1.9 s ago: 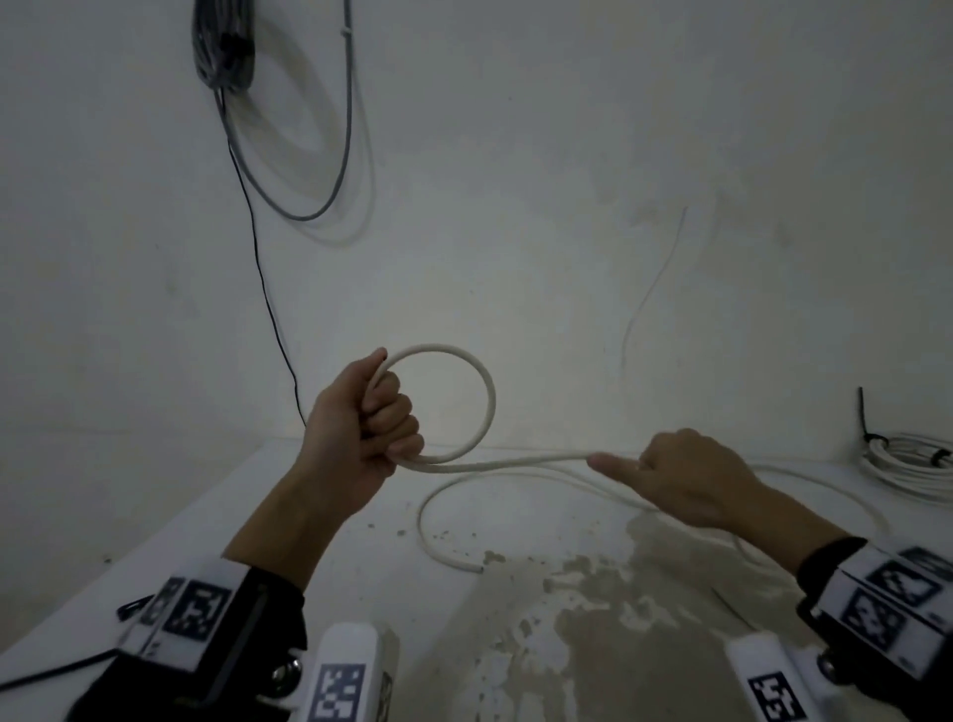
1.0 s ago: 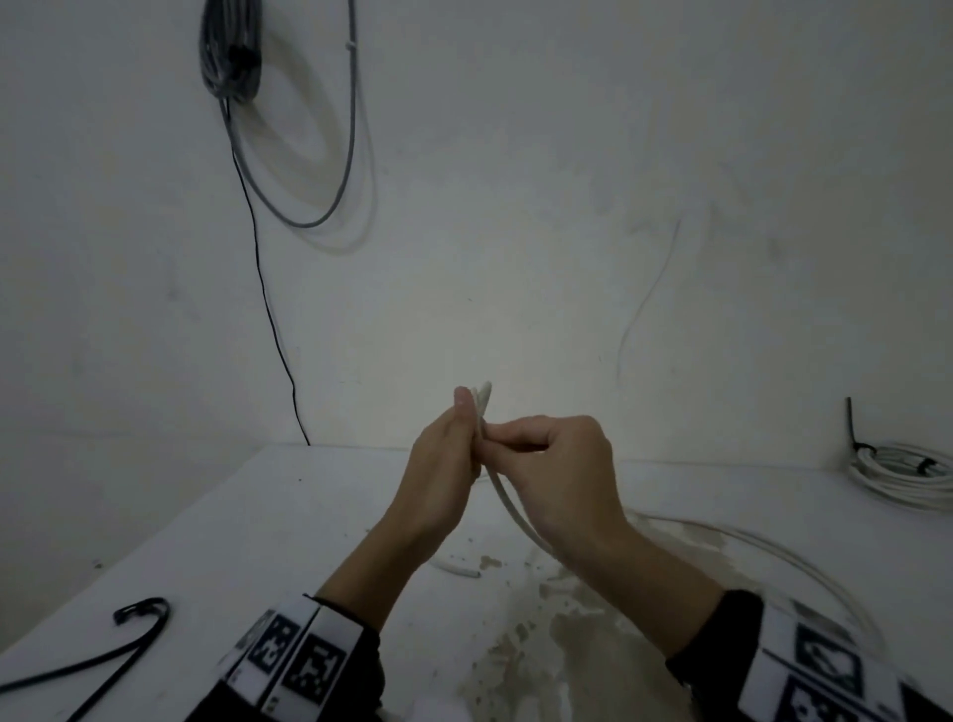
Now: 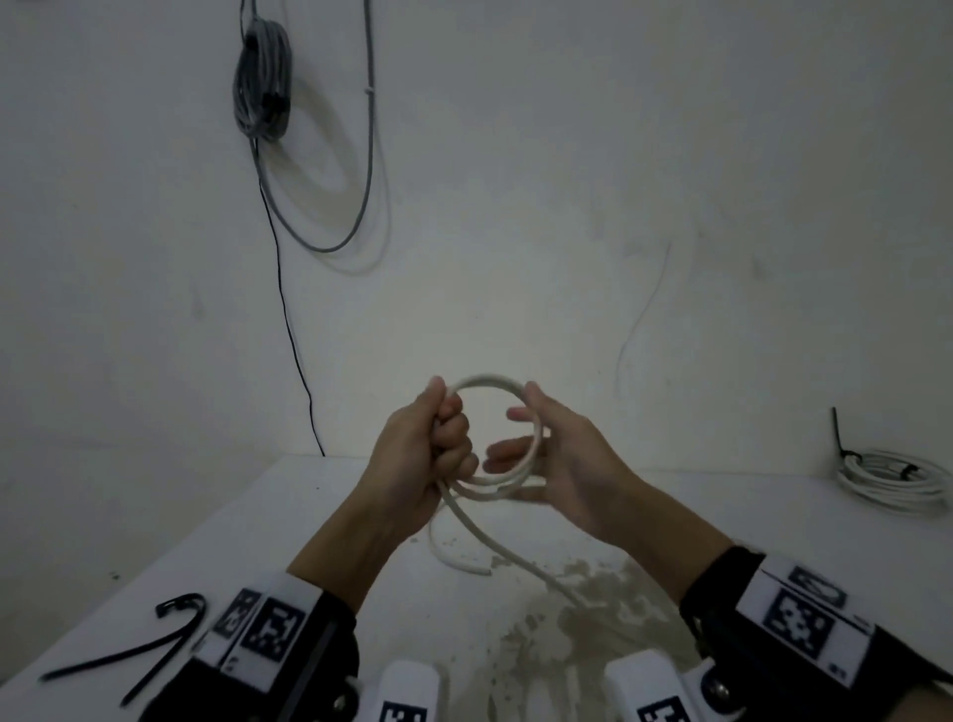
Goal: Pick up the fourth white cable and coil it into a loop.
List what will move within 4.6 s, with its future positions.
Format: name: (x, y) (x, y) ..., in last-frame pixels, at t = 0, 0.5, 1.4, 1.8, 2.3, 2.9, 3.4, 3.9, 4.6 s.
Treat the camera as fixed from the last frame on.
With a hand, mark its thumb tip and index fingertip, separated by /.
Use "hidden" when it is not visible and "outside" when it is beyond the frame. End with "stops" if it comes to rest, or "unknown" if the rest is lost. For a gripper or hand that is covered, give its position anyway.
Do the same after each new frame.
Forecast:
white cable: (490, 444) (441, 399) (517, 399) (446, 409) (440, 409) (410, 442) (501, 451) (469, 480) (515, 532)
left hand: (437, 374)/(443, 414) (382, 332)/(403, 376) (480, 422)/(455, 467) (437, 378)/(451, 427) (391, 360)/(411, 392) (386, 396)/(402, 411) (486, 449)/(474, 496) (468, 430)/(486, 497) (484, 437)/(498, 498)
right hand: (511, 393)/(489, 427) (452, 489)/(458, 530) (572, 404)/(555, 411) (460, 443)/(427, 393) (435, 524)/(419, 504) (594, 476)/(656, 497) (535, 423)/(520, 418) (456, 495)/(456, 500) (527, 443)/(551, 497)

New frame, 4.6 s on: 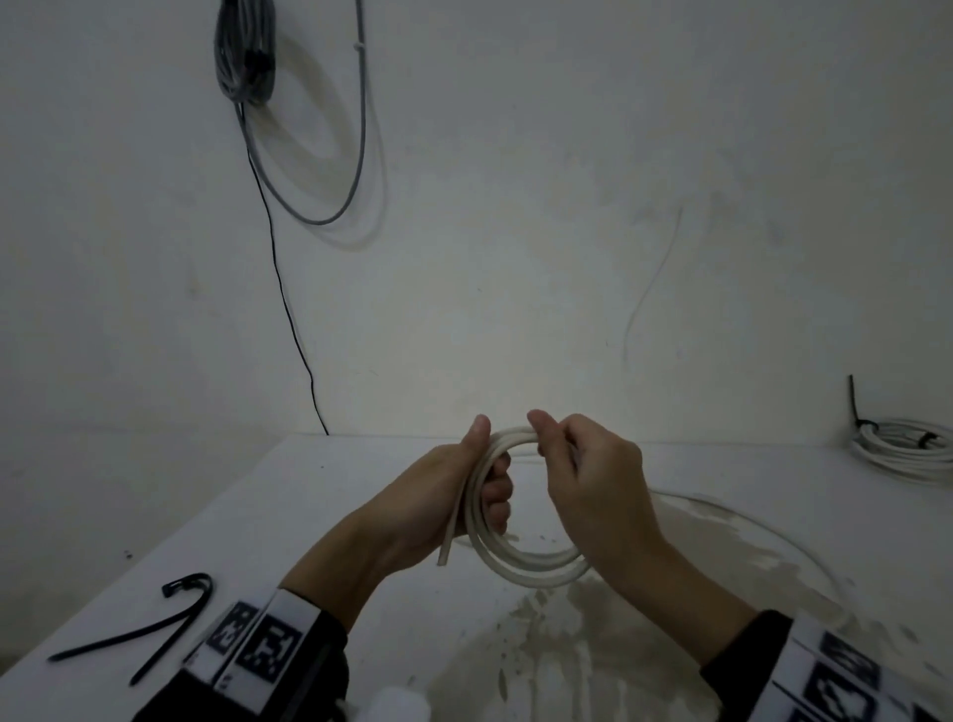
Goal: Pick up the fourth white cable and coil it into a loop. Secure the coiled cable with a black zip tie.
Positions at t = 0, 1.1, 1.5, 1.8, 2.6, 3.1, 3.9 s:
white cable: (524, 509) (511, 542) (507, 520) (451, 544) outside (155, 700) (506, 545)
black zip tie: (182, 628) (182, 628) (182, 628) (182, 628) (166, 632) (220, 565) (519, 506)
left hand: (490, 411)/(506, 474) (507, 398)/(511, 488) (484, 423)/(498, 496) (433, 455)/(441, 505) (68, 650)/outside (180, 561)/(193, 627) (487, 459)/(497, 505)
right hand: (535, 417)/(561, 472) (500, 471)/(515, 482) (503, 448)/(520, 471) (461, 462)/(469, 499) (193, 626)/(163, 631) (248, 560)/(246, 562) (517, 529)/(513, 494)

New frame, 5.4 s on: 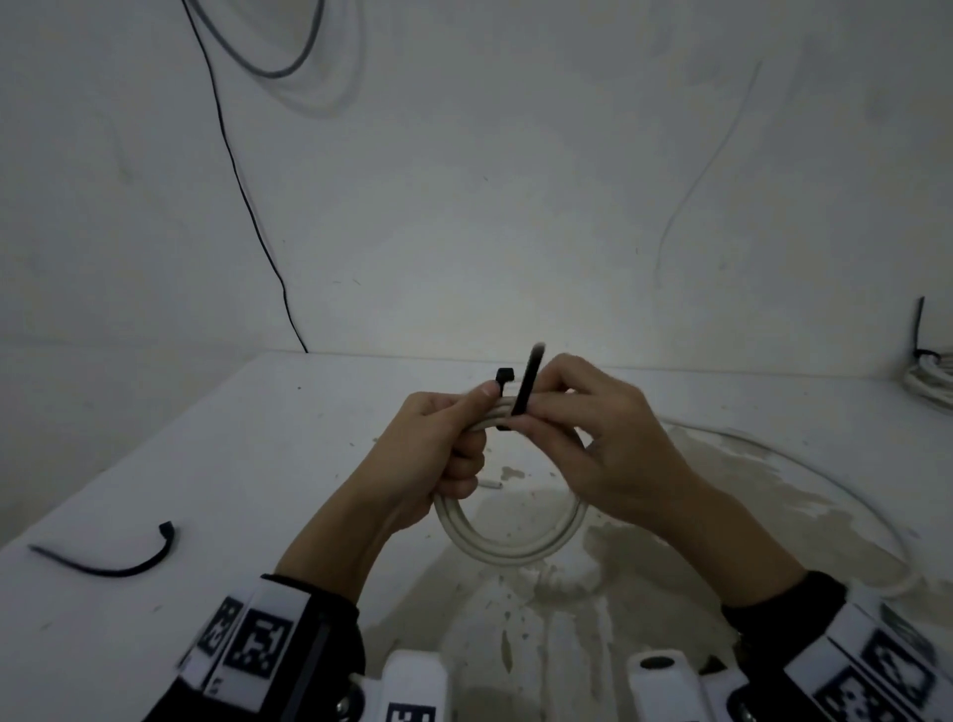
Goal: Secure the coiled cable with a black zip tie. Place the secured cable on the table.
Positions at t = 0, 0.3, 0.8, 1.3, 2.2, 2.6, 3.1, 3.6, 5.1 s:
white cable: (511, 488) (503, 471) (503, 461) (510, 459) (509, 477) (550, 502) (556, 499) (548, 507) hidden
black zip tie: (524, 390) (536, 384) (525, 430) (546, 423) (542, 421) (591, 404) (584, 403) (590, 405) hidden
left hand: (496, 382)/(493, 443) (497, 377)/(524, 405) (494, 365)/(521, 376) (509, 367)/(541, 360) (535, 399)/(567, 391) (564, 403)/(594, 424) (556, 403)/(597, 417) (578, 427)/(580, 454) unknown
right hand: (510, 418)/(507, 417) (537, 378)/(516, 383) (535, 378)/(554, 432) (546, 376)/(579, 420) (529, 365)/(510, 370) (603, 333)/(604, 336) (582, 333)/(561, 361) (556, 370)/(560, 390) unknown

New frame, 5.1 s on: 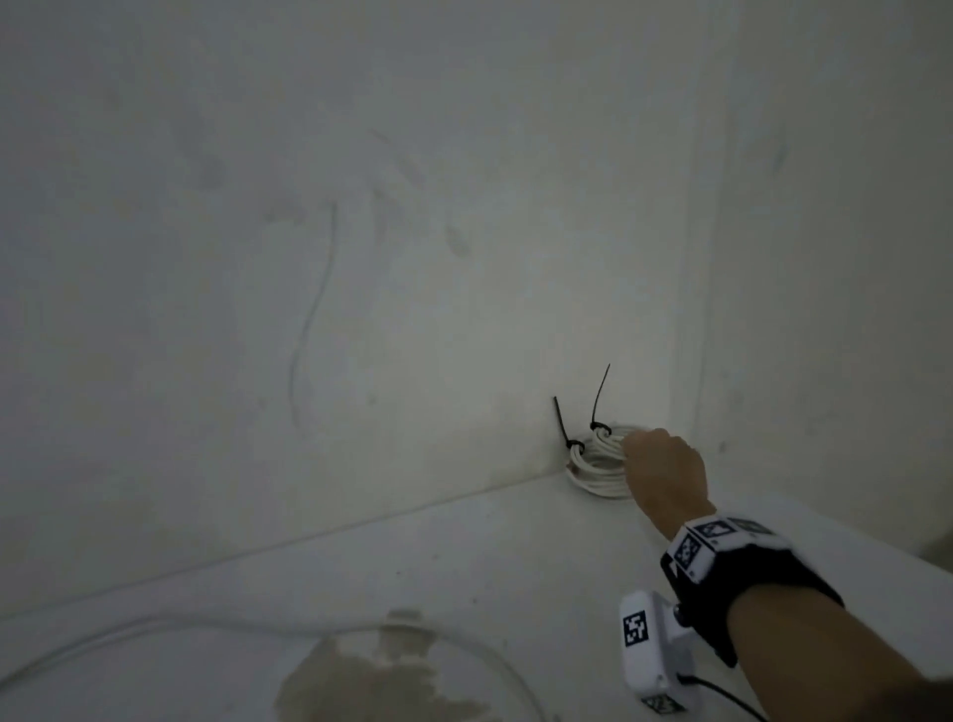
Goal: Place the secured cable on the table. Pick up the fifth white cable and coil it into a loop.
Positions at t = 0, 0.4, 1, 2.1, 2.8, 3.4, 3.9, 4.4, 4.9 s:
white cable: (283, 628) (283, 628) (283, 628) outside outside outside outside outside outside

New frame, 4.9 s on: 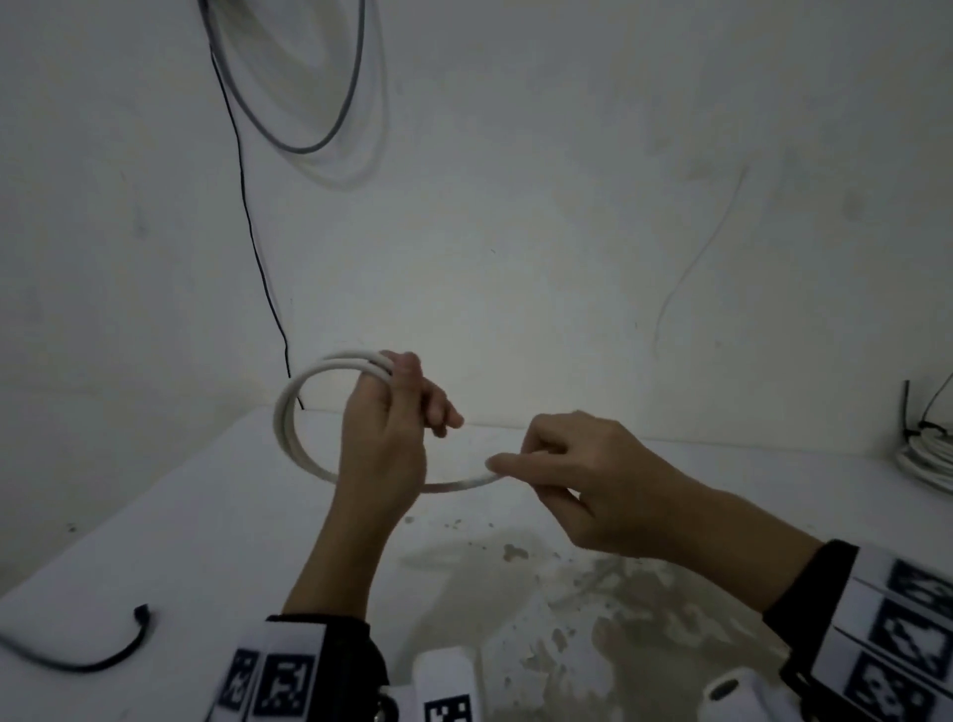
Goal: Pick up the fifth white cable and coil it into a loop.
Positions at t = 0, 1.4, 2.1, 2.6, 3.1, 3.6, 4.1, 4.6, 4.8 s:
white cable: (340, 421) (416, 434) (419, 467) (434, 455) (487, 474) (533, 503) (529, 525) (556, 537) (578, 556)
right hand: (532, 469)/(492, 468) (532, 465)/(500, 464) (454, 504)/(430, 516) (445, 485)/(443, 519) (537, 388)/(540, 386) (545, 377)/(558, 446) (541, 398)/(532, 465) (586, 472)/(608, 520) (619, 507)/(634, 571)

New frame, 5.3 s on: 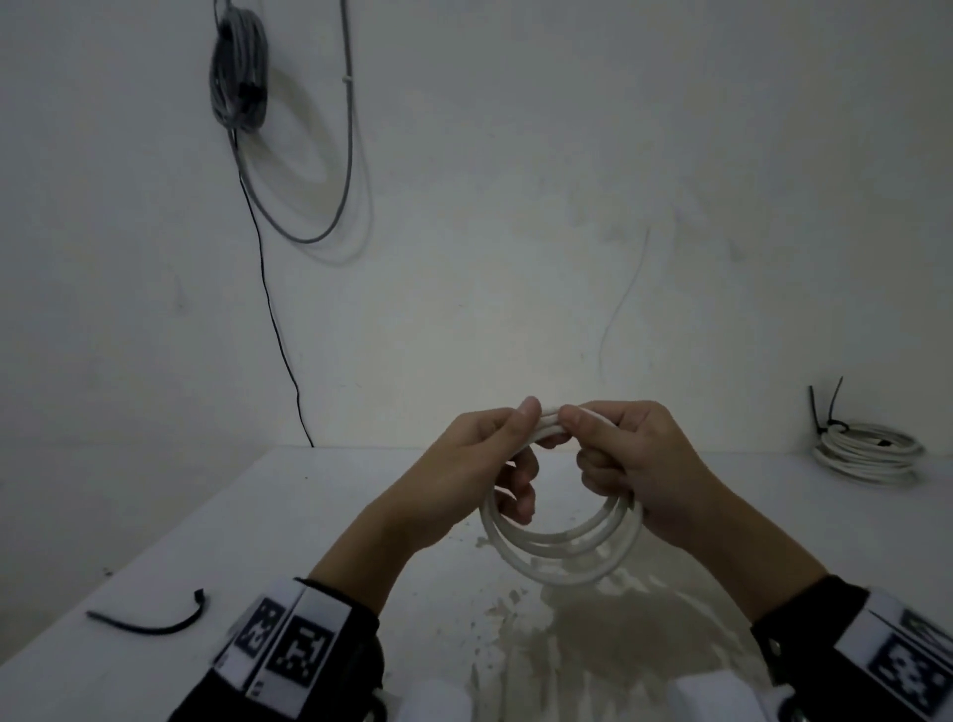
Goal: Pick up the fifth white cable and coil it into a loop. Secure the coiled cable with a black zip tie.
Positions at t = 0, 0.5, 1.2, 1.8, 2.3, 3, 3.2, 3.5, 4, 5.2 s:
white cable: (560, 502) (539, 492) (523, 499) (394, 536) (122, 624) (197, 580) (312, 548) (437, 539) (544, 549) (531, 515)
black zip tie: (155, 630) (155, 630) (155, 630) (155, 630) (155, 630) (223, 562) (335, 489) (465, 482) (578, 499) (536, 475)
left hand: (536, 396)/(559, 445) (513, 385)/(521, 457) (509, 387)/(508, 460) (392, 432)/(374, 498) (152, 526)/(174, 556) (221, 492)/(219, 528) (328, 466)/(330, 500) (446, 460)/(456, 491) (558, 475)/(554, 513) (527, 449)/(524, 476)
right hand: (562, 408)/(551, 442) (552, 412)/(545, 400) (556, 411)/(540, 419) (401, 472)/(415, 473) (216, 489)/(200, 540) (263, 501)/(262, 496) (352, 470)/(348, 467) (472, 466)/(468, 461) (584, 479)/(575, 474) (538, 440)/(533, 447)

